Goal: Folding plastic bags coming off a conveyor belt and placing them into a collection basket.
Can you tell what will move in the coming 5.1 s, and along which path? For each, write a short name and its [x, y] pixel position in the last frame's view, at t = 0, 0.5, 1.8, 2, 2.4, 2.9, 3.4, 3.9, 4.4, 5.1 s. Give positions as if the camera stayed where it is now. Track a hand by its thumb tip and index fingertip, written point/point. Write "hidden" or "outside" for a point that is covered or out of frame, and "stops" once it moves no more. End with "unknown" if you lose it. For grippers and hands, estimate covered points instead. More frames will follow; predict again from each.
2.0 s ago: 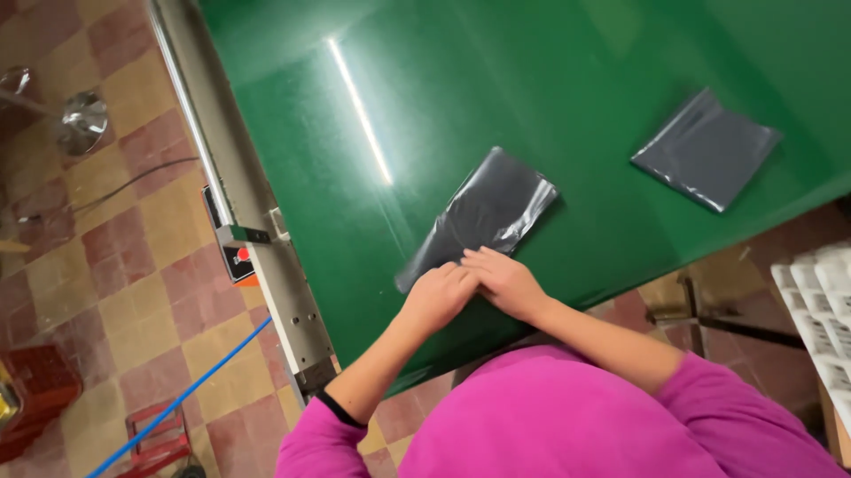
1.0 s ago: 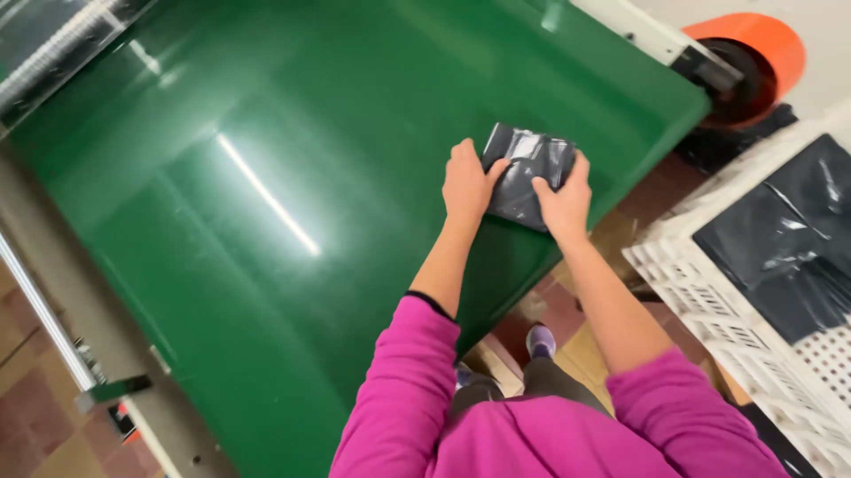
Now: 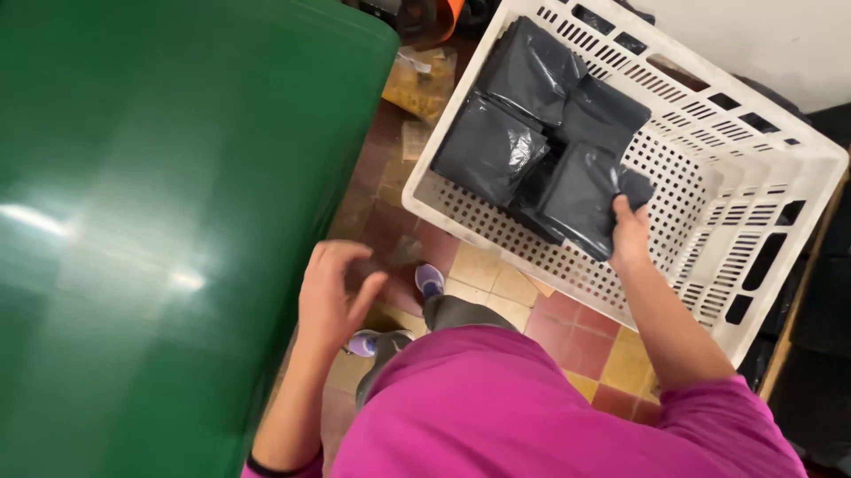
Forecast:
black plastic bag: [592, 199] [552, 202] [552, 202] [552, 202] [552, 202] [552, 202] [552, 202] [552, 202] hidden hidden
black plastic bag: hidden [41, 150] [165, 204] [156, 202] [159, 204] [177, 254] [180, 259] [241, 222] [229, 215] [233, 214]
left hand: [383, 277]/[363, 254] [310, 334]/[262, 312] [38, 229]/[53, 238] [37, 230]/[50, 236] [123, 222]/[83, 213] [60, 307]/[122, 269] [177, 342]/[164, 333] [163, 225]/[210, 248] [178, 217]/[167, 233] outside
right hand: [617, 193]/[620, 180] [565, 198]/[579, 188] [177, 124]/[178, 87] [134, 109]/[108, 69] [141, 120]/[131, 104] [219, 234]/[201, 235] [222, 283]/[194, 275] [277, 267]/[266, 266] [194, 260]/[189, 249] [156, 395]/[122, 353]

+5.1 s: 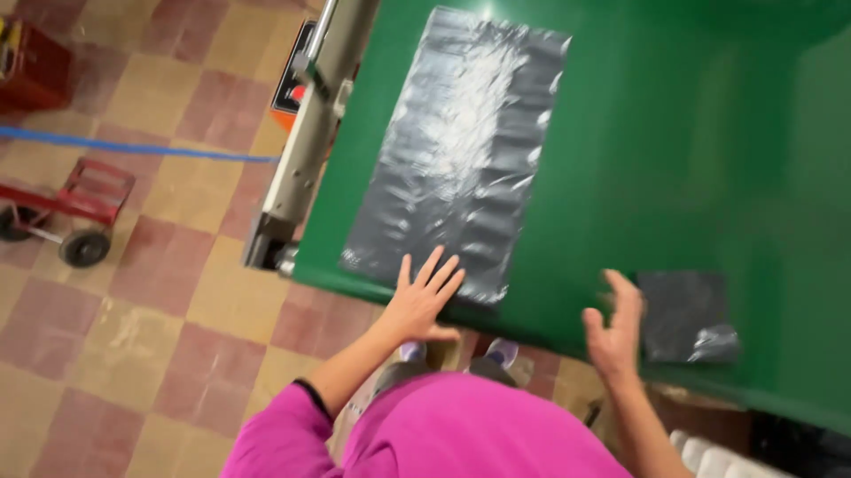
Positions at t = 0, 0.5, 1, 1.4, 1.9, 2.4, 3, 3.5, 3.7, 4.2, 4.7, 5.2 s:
black plastic bag: [460, 153] [450, 152] [471, 193] [495, 161] [494, 165] [472, 181] [484, 193] [513, 221] [516, 224] [679, 313] [700, 323] outside
left hand: [463, 340]/[462, 272] [449, 299]/[446, 279] [367, 292]/[369, 280] [449, 71]/[449, 65] [462, 75]/[455, 62] [396, 108]/[445, 138] [417, 223]/[416, 219] [500, 186]/[486, 188] [510, 188]/[496, 177] [681, 266]/[672, 250] [714, 302]/[709, 276] outside
right hand: [578, 309]/[607, 275] [459, 310]/[482, 252] [502, 327]/[505, 302] [573, 123]/[586, 107] [551, 112]/[564, 93] [520, 186]/[520, 178] [441, 233]/[444, 197] [527, 240]/[519, 231] [530, 239]/[520, 233] [709, 329]/[761, 346] [731, 347]/[781, 358] outside

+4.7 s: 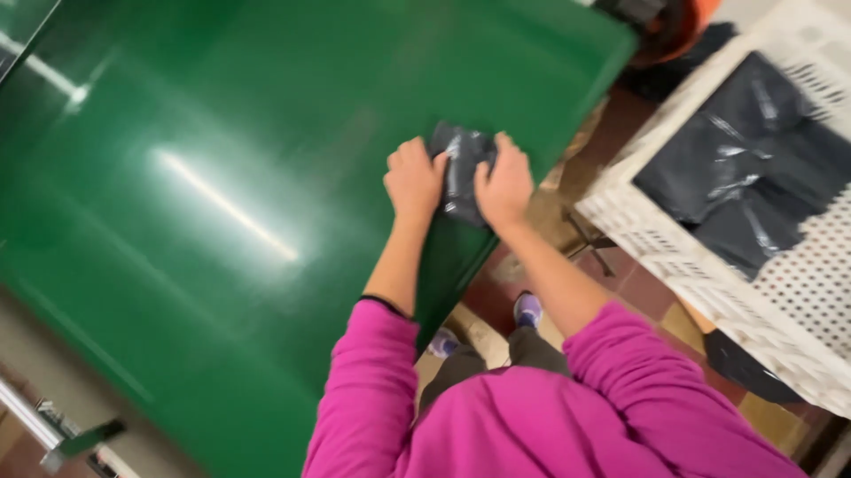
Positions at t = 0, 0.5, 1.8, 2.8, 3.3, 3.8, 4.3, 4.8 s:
black plastic bag: [461, 173] [628, 167] [746, 239] stops
black plastic bag: hidden hidden [229, 30] [440, 156] [417, 162] [413, 160] [415, 183] [415, 187]
left hand: [444, 158]/[419, 151] [633, 162]/[643, 121] [446, 348]/[420, 319] [480, 233]/[486, 210] [340, 172]/[341, 180] [337, 171]/[327, 182] [317, 210]/[362, 188] [410, 262]/[391, 247]
right hand: [482, 166]/[501, 135] [657, 163]/[673, 136] [476, 225]/[471, 207] [586, 200]/[579, 188] [446, 99]/[447, 81] [404, 91]/[396, 69] [441, 131]/[432, 124] [476, 190]/[457, 176]

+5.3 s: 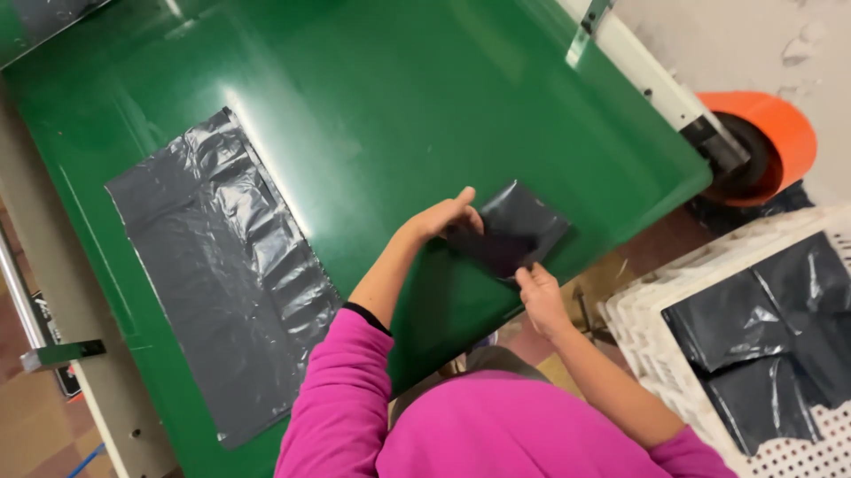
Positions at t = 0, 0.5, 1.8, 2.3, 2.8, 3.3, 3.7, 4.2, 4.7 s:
black plastic bag: [511, 231] [520, 214] [517, 226] stops
black plastic bag: [223, 270] [223, 270] [227, 281] [270, 298] [297, 262] [282, 261] [278, 296] [273, 309] [339, 283]
left hand: [479, 203]/[481, 236] [492, 204]/[474, 207] [312, 382]/[300, 370] [216, 433]/[219, 419] [177, 240]/[176, 242] [211, 258]/[226, 248] [155, 335]/[191, 308] [235, 377]/[222, 374] [277, 275]/[292, 298]
right hand: [516, 273]/[507, 265] [510, 230]/[517, 216] [322, 392]/[281, 362] [364, 338]/[354, 328] [275, 187]/[273, 174] [260, 194]/[254, 186] [301, 311]/[286, 306] [303, 345]/[279, 331] [354, 316]/[348, 308]

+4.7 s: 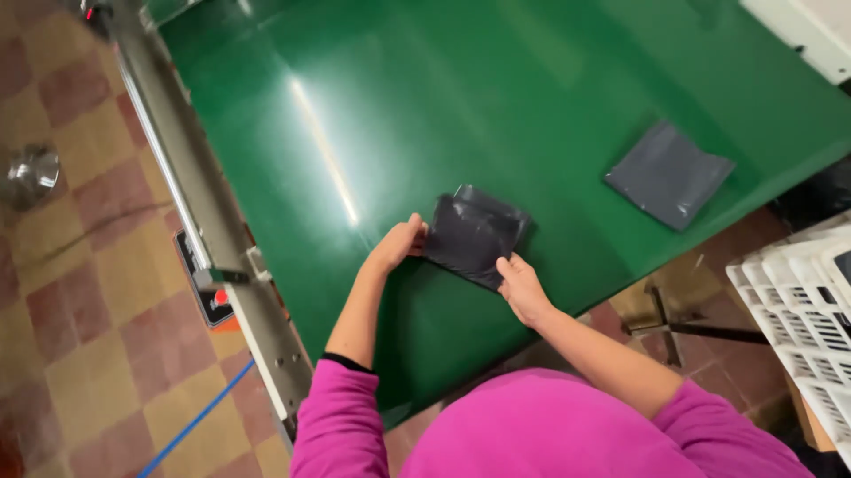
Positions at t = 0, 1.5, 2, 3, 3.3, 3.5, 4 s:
black plastic bag: [475, 235] [694, 161] outside outside stops
left hand: [424, 219]/[435, 244] [672, 146]/[652, 133] outside [812, 388]/[787, 377] [809, 385]/[790, 384] outside [712, 285]/[738, 254]
right hand: [497, 263]/[489, 257] [742, 170]/[817, 128] outside outside outside outside outside

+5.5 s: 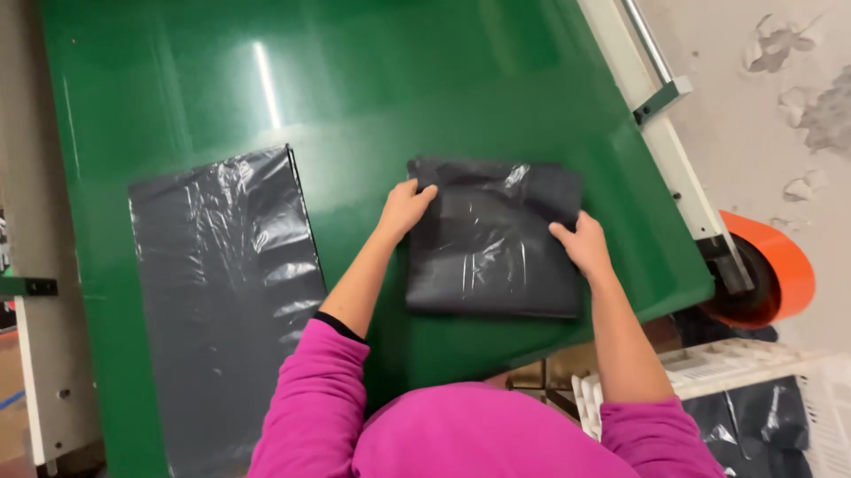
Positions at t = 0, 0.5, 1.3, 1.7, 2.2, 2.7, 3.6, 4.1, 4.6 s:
black plastic bag: [495, 239] [494, 234] [490, 284] [494, 289] [509, 317] [533, 302] [516, 302] stops
black plastic bag: [223, 319] [223, 319] [223, 319] [223, 319] [223, 319] [223, 319] [223, 319] [198, 417] [229, 315]
left hand: [436, 191]/[432, 195] [426, 191]/[415, 192] [396, 241]/[421, 247] [422, 331]/[421, 314] [506, 296]/[496, 314] [507, 282]/[489, 274] outside outside [112, 323]/[107, 309]
right hand: [557, 225]/[564, 214] [535, 182]/[542, 151] [549, 314]/[545, 306] [531, 333]/[527, 313] [498, 371]/[483, 354] [540, 325]/[547, 322] [398, 430]/[395, 420] [365, 458]/[363, 443] [304, 253]/[310, 244]

